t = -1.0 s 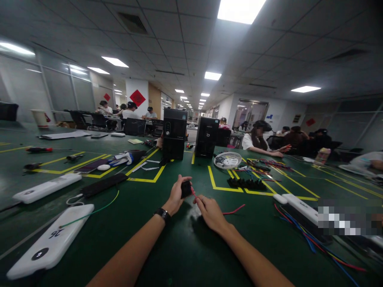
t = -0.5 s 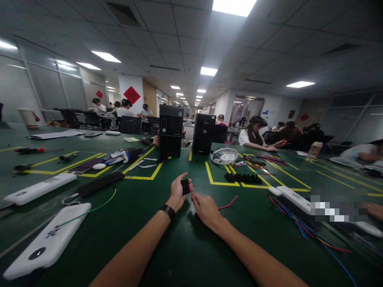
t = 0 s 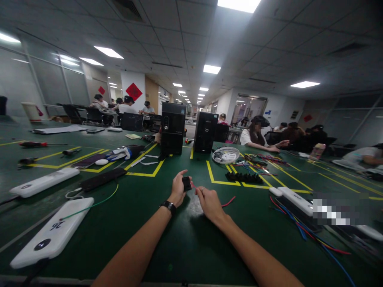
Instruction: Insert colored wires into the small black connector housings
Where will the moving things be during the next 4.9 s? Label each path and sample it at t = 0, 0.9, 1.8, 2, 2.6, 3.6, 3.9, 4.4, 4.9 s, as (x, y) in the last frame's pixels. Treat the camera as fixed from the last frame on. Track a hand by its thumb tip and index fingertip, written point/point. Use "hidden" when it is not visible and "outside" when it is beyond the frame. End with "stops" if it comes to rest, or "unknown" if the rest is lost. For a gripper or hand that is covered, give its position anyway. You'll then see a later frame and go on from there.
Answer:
small black connector housing: (187, 183) (174, 180) (170, 177) (155, 170) stops
red wire: (212, 203) (212, 207) (209, 209) (206, 209) (160, 206) (108, 202) (111, 194) (108, 173) (105, 198)
left hand: (185, 176)/(187, 171) (172, 170)/(175, 169) (171, 182)/(172, 173) (160, 173)/(158, 167) unknown
right hand: (197, 190)/(194, 196) (198, 191)/(196, 197) (194, 200)/(193, 204) (192, 201)/(190, 204) (147, 190)/(146, 180) (202, 212)/(196, 213) stops

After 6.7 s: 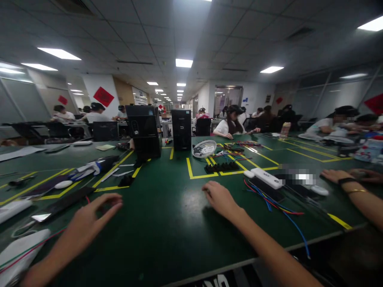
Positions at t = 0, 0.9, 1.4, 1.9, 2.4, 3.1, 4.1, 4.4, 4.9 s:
small black connector housing: (209, 169) (208, 169) (175, 179) (161, 188) (160, 187) (160, 187) (155, 185) stops
red wire: (269, 200) (268, 181) (202, 184) (181, 202) (180, 203) (180, 202) (178, 207) (176, 207) (174, 207)
right hand: (208, 193)/(204, 193) (259, 171)/(259, 174) (196, 175)/(195, 177) (179, 194)/(178, 194) (178, 195)/(178, 195) (178, 196)/(177, 196) (175, 202)/(174, 202) (175, 202)/(172, 202) (172, 203)/(169, 203)

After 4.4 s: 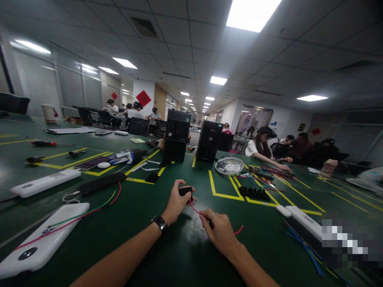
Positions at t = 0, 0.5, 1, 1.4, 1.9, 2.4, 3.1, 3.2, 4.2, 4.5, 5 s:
small black connector housing: (186, 191) (184, 191) (189, 194) (185, 200) (184, 198) (184, 198) (181, 198) (181, 198) (169, 180) (164, 178) (163, 178)
red wire: (212, 226) (211, 227) (212, 229) (208, 227) (207, 220) (208, 220) (208, 224) (211, 223) (209, 222) stops
left hand: (192, 191)/(185, 185) (191, 193)/(187, 183) (195, 191)/(188, 180) (187, 188)/(189, 189) (182, 188)/(182, 183) (181, 189)/(181, 184) (181, 183)/(184, 190) (182, 180)/(184, 190) (173, 184)/(166, 178) (168, 182)/(163, 176) (167, 181)/(162, 176)
right hand: (202, 218)/(199, 216) (201, 218)/(196, 217) (200, 220)/(194, 218) (197, 215)/(195, 222) (192, 212)/(193, 216) (194, 211)/(194, 216) (197, 209)/(196, 216) (198, 209)/(197, 217) (195, 215)/(195, 221) (194, 215)/(194, 223) (194, 216)/(193, 224)

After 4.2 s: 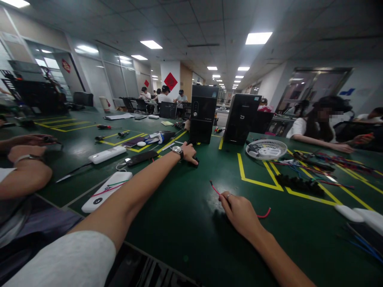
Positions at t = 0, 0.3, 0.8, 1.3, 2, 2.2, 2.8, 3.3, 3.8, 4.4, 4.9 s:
red wire: (236, 207) (234, 208) (234, 209) (235, 209) (231, 198) (178, 159) (129, 186) stops
small black connector housing: (284, 180) (284, 180) (284, 180) (284, 180) (284, 180) (284, 180) (284, 180) (284, 180) (275, 179) (262, 178) (214, 182)
blue wire: outside outside outside outside outside outside outside outside outside (377, 223) (247, 208)
left hand: (198, 165)/(193, 159) (194, 162)/(189, 157) (193, 162)/(188, 156) (194, 160)/(189, 155) (235, 213)/(235, 229) (175, 174)/(177, 182) (155, 178)/(154, 177) unknown
right hand: (221, 197)/(221, 204) (220, 198)/(220, 205) (220, 199)/(219, 206) (220, 199)/(219, 206) (236, 171)/(228, 170) (230, 180)/(224, 173) outside/(305, 269) outside outside (326, 184)/(320, 187) (234, 188)/(231, 185)

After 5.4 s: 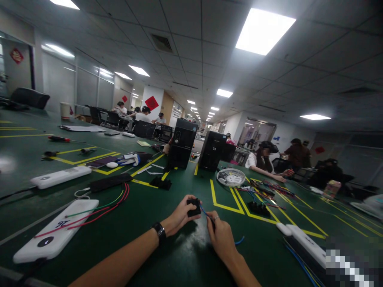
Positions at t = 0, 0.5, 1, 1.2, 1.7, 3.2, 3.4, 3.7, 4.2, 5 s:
left hand: (196, 206)/(195, 199) (197, 207)/(195, 200) (198, 202)/(193, 201) (198, 203)/(195, 202) (199, 203)/(196, 202) (190, 200)/(190, 196) (189, 200)/(187, 197) (191, 198)/(189, 193) (191, 198)/(190, 194) (191, 189)/(191, 199)
right hand: (209, 219)/(205, 215) (207, 219)/(203, 216) (203, 223)/(199, 220) (203, 224)/(197, 220) (201, 224)/(195, 220) (202, 220)/(198, 222) (194, 224)/(193, 221) (202, 217)/(196, 222) (203, 218)/(198, 226) (204, 219)/(200, 224)

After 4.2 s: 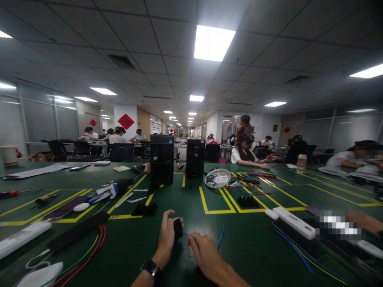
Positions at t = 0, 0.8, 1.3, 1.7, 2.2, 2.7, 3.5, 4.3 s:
small black connector housing: (178, 229) (174, 227) (178, 225) (171, 212) (164, 209) stops
blue wire: (205, 249) (208, 246) (210, 245) (210, 244) (209, 246) (209, 247) (208, 246) (210, 241)
left hand: (176, 217)/(175, 213) (175, 207)/(178, 218) (172, 230)/(184, 220) (166, 217)/(172, 209) (160, 214)/(165, 204) (159, 213)/(163, 204) (159, 212)/(163, 204) (166, 204)/(168, 197)
right hand: (191, 236)/(188, 246) (194, 236)/(191, 243) (196, 234)/(194, 240) (196, 235)/(196, 239) (194, 238)/(195, 244) (194, 239)/(194, 244) (193, 240)/(193, 244) (196, 232)/(195, 235)

